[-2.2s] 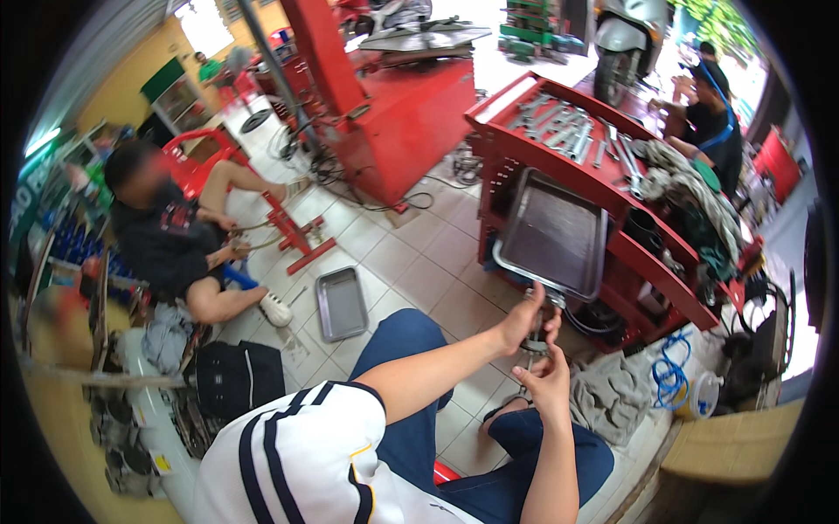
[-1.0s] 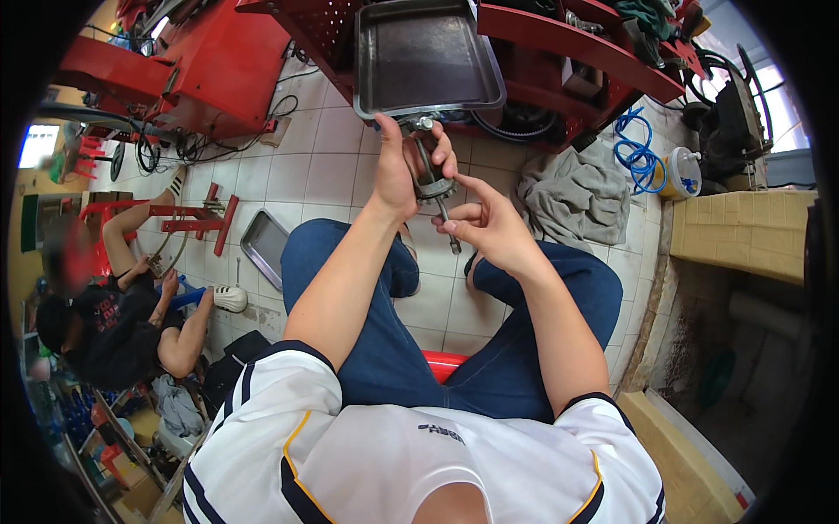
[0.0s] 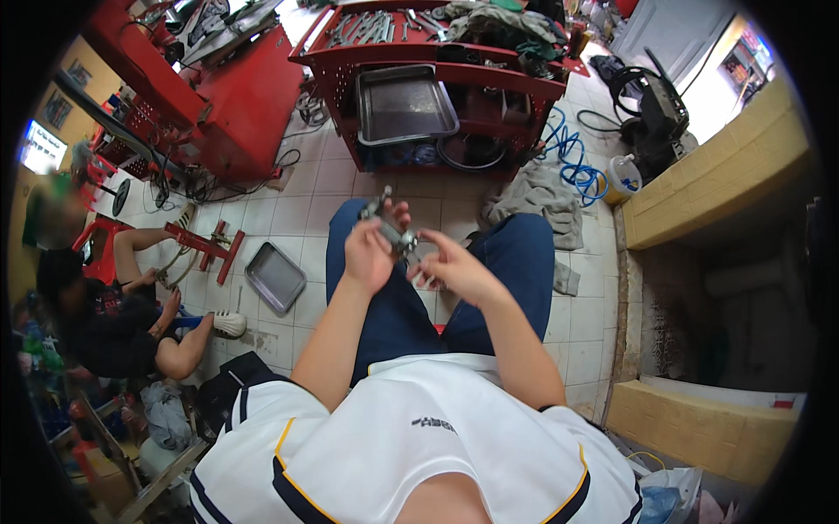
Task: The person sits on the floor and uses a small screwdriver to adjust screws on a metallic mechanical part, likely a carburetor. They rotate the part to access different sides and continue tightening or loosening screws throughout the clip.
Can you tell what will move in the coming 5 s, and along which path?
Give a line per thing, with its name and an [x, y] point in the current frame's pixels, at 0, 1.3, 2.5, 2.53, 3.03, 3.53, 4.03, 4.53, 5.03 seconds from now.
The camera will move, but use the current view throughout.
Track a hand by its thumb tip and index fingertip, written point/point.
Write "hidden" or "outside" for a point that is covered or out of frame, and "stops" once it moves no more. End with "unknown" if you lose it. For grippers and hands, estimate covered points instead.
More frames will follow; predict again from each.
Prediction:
metal puller tool with threaded bolt: [396, 233] [355, 278] [358, 280] [360, 282] [370, 285] [378, 314] [386, 350] [399, 327] [405, 340]
left hand: [369, 213]/[390, 203] [301, 265]/[355, 241] [317, 248]/[371, 260] [317, 248]/[372, 260] [324, 250]/[380, 267] [327, 274]/[393, 298] [331, 321]/[407, 332] [339, 284]/[413, 295] [340, 308]/[436, 303]
right hand: [422, 262]/[418, 234] [396, 298]/[398, 305] [395, 305]/[388, 298] [392, 307]/[386, 300] [381, 328]/[379, 318] [391, 360]/[387, 351] [393, 391]/[399, 366] [410, 369]/[410, 359] [414, 377]/[418, 359]

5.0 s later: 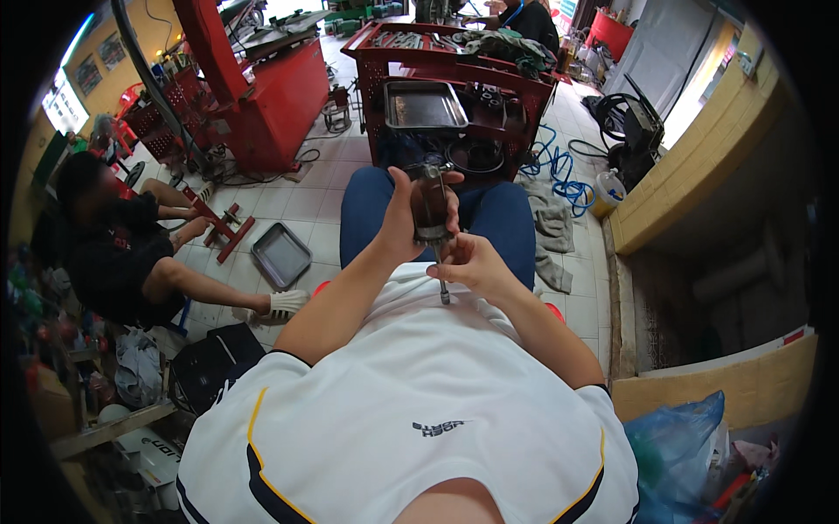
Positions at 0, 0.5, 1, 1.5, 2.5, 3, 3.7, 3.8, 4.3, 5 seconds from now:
metal puller tool with threaded bolt: [430, 217] [443, 188] [461, 211] [458, 202] [459, 201] [464, 209] [459, 202] [465, 203] [463, 202] [449, 204]
left hand: [384, 165]/[459, 178] [398, 116]/[471, 154] [429, 132]/[491, 182] [419, 135]/[483, 172] [417, 138]/[483, 171] [423, 143]/[488, 175] [409, 141]/[479, 166] [414, 142]/[484, 169] [412, 141]/[480, 166] [398, 146]/[464, 169]
right hand: [433, 269]/[436, 258] [436, 261]/[431, 236] [441, 287]/[449, 281] [457, 263]/[445, 260] [463, 257]/[455, 248] [459, 259]/[456, 245] [470, 257]/[470, 229] [469, 256]/[473, 225] [465, 252]/[471, 216] [461, 255]/[458, 234]

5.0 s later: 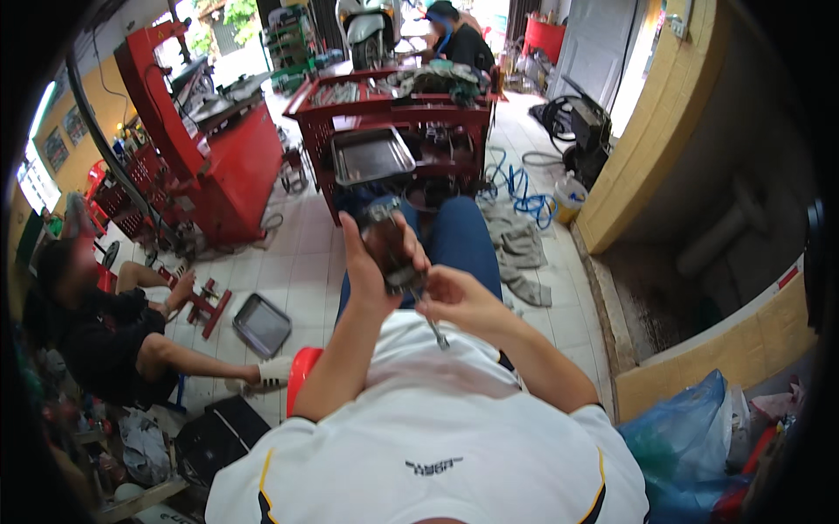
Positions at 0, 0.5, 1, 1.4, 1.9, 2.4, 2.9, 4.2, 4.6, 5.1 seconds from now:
metal puller tool with threaded bolt: [396, 259] [398, 259] [407, 259] [395, 253] [396, 254] [404, 253] [419, 253] [434, 264] stops
left hand: [335, 214]/[402, 223] [343, 212]/[409, 222] [351, 209]/[418, 221] [341, 206]/[402, 215] [351, 210]/[404, 225] [352, 212]/[408, 218] [396, 219]/[435, 234] [429, 270]/[435, 270] [449, 253]/[454, 250] [490, 213]/[489, 209]
right hand: [417, 306]/[413, 284] [418, 319]/[419, 309] [429, 293]/[417, 299] [419, 287]/[413, 293] [409, 296]/[404, 296] [419, 279]/[408, 285] [413, 270]/[411, 275] [430, 287]/[432, 288] [428, 291]/[421, 289] [429, 287]/[422, 288]

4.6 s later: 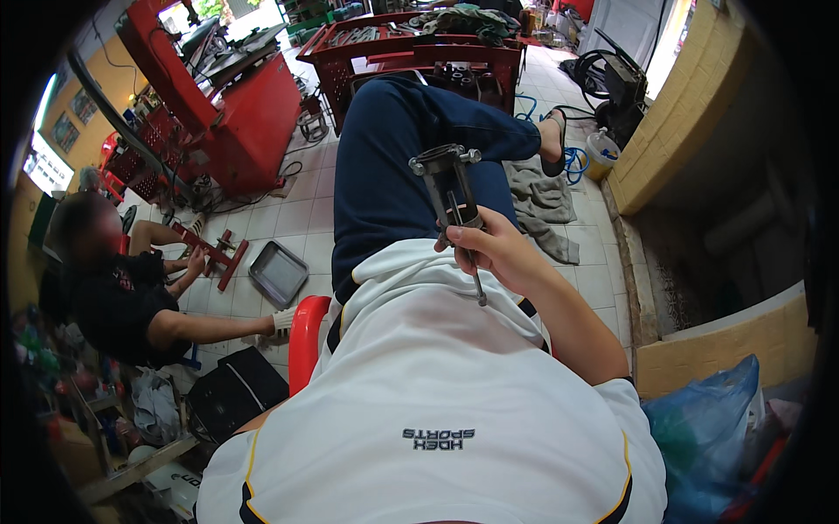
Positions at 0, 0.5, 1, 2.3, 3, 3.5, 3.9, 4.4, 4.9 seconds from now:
metal puller tool with threaded bolt: [454, 203] [455, 202] [445, 210] [451, 209] [461, 195] [435, 206] [377, 89] [416, 148] [379, 149]
left hand: [477, 185]/[482, 184] [523, 143]/[522, 142] [567, 121]/[559, 117] [416, 211]/[422, 196] [282, 305]/[274, 294] [398, 185]/[460, 189] [317, 81]/[402, 78] [361, 128]/[436, 128] [337, 144]/[389, 127]
right hand: [452, 227]/[444, 226] [452, 224]/[445, 226] [445, 234]/[447, 236] [448, 234]/[449, 237] [455, 218]/[446, 211] [453, 224]/[445, 207] [420, 147]/[418, 123] [440, 228]/[434, 211] [464, 185]/[441, 206]

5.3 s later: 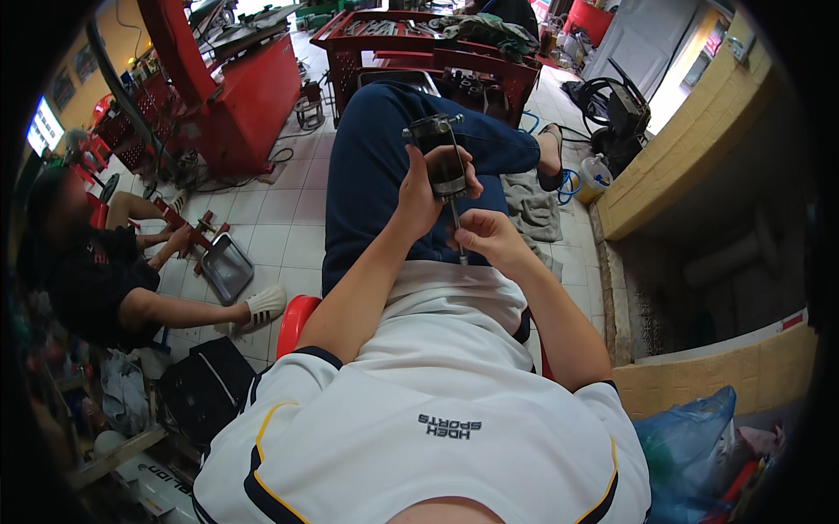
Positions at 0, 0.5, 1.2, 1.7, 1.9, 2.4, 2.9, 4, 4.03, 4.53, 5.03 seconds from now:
metal puller tool with threaded bolt: [444, 170] [442, 167] [444, 170] [447, 171] [448, 170] [447, 168] [449, 171] [432, 168] stops
left hand: [403, 142]/[468, 157] [399, 146]/[462, 152] [401, 146]/[466, 155] [403, 149]/[467, 156] [406, 146]/[469, 155] [405, 143]/[469, 152] [407, 148]/[469, 156] [386, 150]/[446, 145] stops
right hand: [453, 233]/[453, 230] [458, 227]/[460, 215] [466, 212]/[465, 195] [461, 222]/[465, 200] [464, 212]/[453, 212] [462, 218]/[467, 203] [464, 213]/[463, 214] [471, 203]/[466, 220] [472, 202]/[467, 221] [473, 204]/[466, 217] [463, 211]/[465, 214]

